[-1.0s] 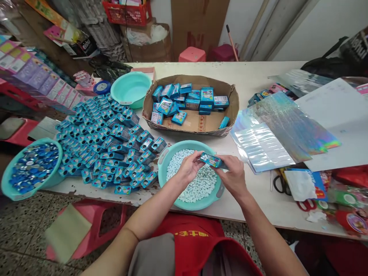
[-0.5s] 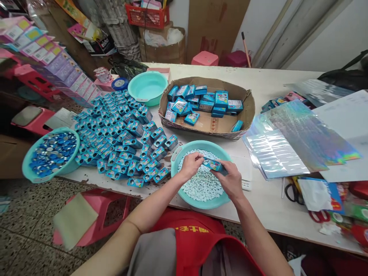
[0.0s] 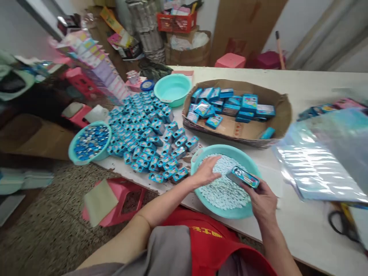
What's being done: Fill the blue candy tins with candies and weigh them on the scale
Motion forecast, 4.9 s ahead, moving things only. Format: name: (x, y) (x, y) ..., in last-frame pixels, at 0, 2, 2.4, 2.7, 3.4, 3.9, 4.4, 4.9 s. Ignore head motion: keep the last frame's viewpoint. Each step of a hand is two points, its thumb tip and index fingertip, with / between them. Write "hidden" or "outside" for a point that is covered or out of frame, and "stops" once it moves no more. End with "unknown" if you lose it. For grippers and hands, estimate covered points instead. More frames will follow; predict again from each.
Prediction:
blue candy tin: (244, 179) (177, 132) stops
blue candy tin: (267, 134) (267, 134) (258, 136) (254, 122) (275, 214) (264, 210) (248, 194) (244, 190)
left hand: (221, 175)/(224, 158) (179, 177)/(166, 167) (223, 167)/(216, 155) (235, 183)/(227, 170) (228, 176)/(225, 173) (226, 162)/(227, 165) (253, 159)/(250, 163) (256, 161)/(248, 162)
right hand: (237, 180)/(244, 173) (180, 136)/(186, 127) (255, 121)/(256, 121) (255, 118)/(256, 118) (284, 209)/(283, 206) (274, 217)/(286, 219) (256, 197)/(261, 190) (246, 189)/(250, 183)

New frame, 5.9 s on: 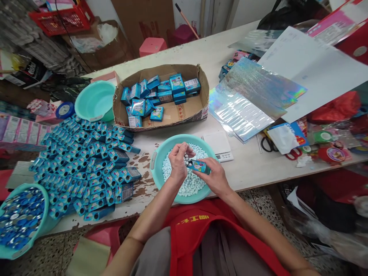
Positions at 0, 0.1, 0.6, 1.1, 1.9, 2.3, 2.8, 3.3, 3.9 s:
blue candy tin: (198, 166) (199, 169) (204, 168) (200, 166) (197, 173) (196, 170) (197, 169) (201, 166) (205, 158)
left hand: (187, 144)/(188, 150) (188, 144)/(190, 152) (191, 149)/(189, 148) (186, 157)/(183, 160) (180, 147)/(181, 154) (181, 146)/(182, 155) (183, 145)/(183, 154) (180, 142)/(182, 150) (186, 134)/(187, 144)
right hand: (193, 171)/(195, 162) (192, 170)/(195, 162) (201, 174)/(204, 163) (197, 169)/(199, 161) (191, 174)/(193, 165) (190, 174)/(191, 165) (192, 173)/(193, 163) (200, 171)/(202, 160) (202, 160)/(203, 151)

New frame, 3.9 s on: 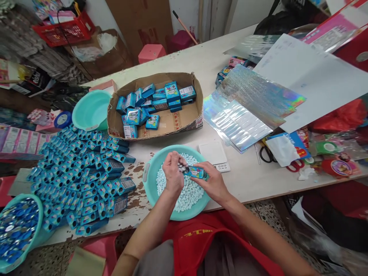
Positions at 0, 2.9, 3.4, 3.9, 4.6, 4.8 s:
blue candy tin: (196, 172) (218, 148) stops
blue candy tin: (152, 122) (213, 176) (223, 210) (227, 211) (190, 177) (187, 175)
right hand: (193, 175)/(194, 165) (198, 183)/(203, 167) (238, 205)/(220, 192) (252, 202)/(218, 191) (176, 190)/(182, 183) (172, 190)/(177, 183)

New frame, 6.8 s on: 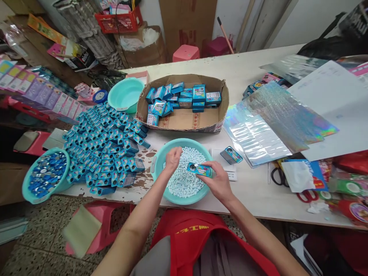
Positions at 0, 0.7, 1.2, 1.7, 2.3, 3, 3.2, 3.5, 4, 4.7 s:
blue candy tin: (231, 156) (231, 156) (231, 156) (231, 156) (231, 156) (219, 136) (206, 153) (201, 169) (196, 169) (195, 166)
blue candy tin: (200, 169) (196, 170) (194, 171) (193, 170) (197, 168) (234, 161) (230, 156) stops
left hand: (182, 148)/(186, 153) (180, 156)/(180, 160) (178, 149)/(177, 155) (179, 146)/(181, 157) (186, 158)/(184, 163) (221, 141)/(219, 133) (208, 156)/(206, 147) (179, 155)/(190, 155) (179, 155)/(182, 157) (186, 168)/(184, 166)
right hand: (197, 172)/(200, 164) (194, 173)/(196, 167) (189, 173)/(192, 167) (189, 172)/(192, 166) (199, 171)/(201, 165) (236, 162)/(242, 159) (225, 160)/(235, 151) (201, 175)/(203, 166) (194, 174)/(198, 166) (192, 172)/(198, 163)

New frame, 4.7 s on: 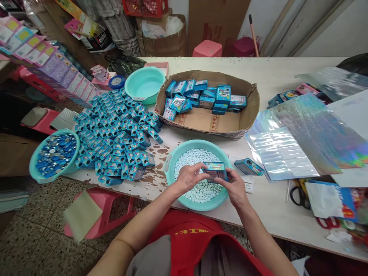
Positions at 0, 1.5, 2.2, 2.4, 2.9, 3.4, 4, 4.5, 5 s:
blue candy tin: (214, 171) (159, 146) stops
blue candy tin: (249, 167) (233, 169) (220, 172) (220, 174) (216, 169) (154, 163) stops
blue candy tin: (178, 103) (178, 103) (178, 103) (178, 103) (178, 103) (179, 105) (205, 109) (230, 173) (206, 176)
left hand: (208, 172)/(206, 170) (217, 150)/(224, 158) (208, 164)/(208, 161) (203, 162)/(205, 161) (205, 174)/(210, 153) (151, 166)/(149, 162) (211, 197)/(215, 181) (204, 166)/(206, 162) (202, 156)/(200, 156)
right hand: (213, 177)/(218, 168) (239, 173)/(240, 167) (218, 175)/(223, 169) (217, 178)/(223, 172) (217, 174)/(221, 165) (177, 104)/(184, 99) (203, 110)/(204, 97) (239, 169)/(231, 161) (202, 178)/(205, 171)

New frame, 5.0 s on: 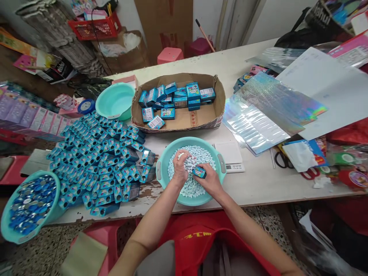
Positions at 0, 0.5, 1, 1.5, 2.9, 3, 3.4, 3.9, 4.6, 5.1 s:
blue candy tin: (199, 172) (199, 170) (201, 167) (204, 166) (200, 170) (201, 173) (199, 170) (199, 167) (203, 162) (239, 147)
left hand: (187, 153)/(186, 154) (188, 148)/(186, 151) (193, 143)/(191, 148) (194, 146)/(194, 149) (191, 151)/(189, 153) (191, 150)/(189, 153) (192, 149)/(191, 153) (189, 145)/(187, 151) (162, 122)/(160, 116) (166, 118)/(159, 113)
right hand: (195, 174)/(196, 167) (195, 173)/(196, 165) (197, 169)/(198, 161) (199, 170)/(200, 162) (198, 173)/(199, 166) (198, 173)/(199, 166) (198, 172)/(198, 165) (197, 169)/(199, 162) (203, 163)/(203, 156) (237, 149)/(241, 143)

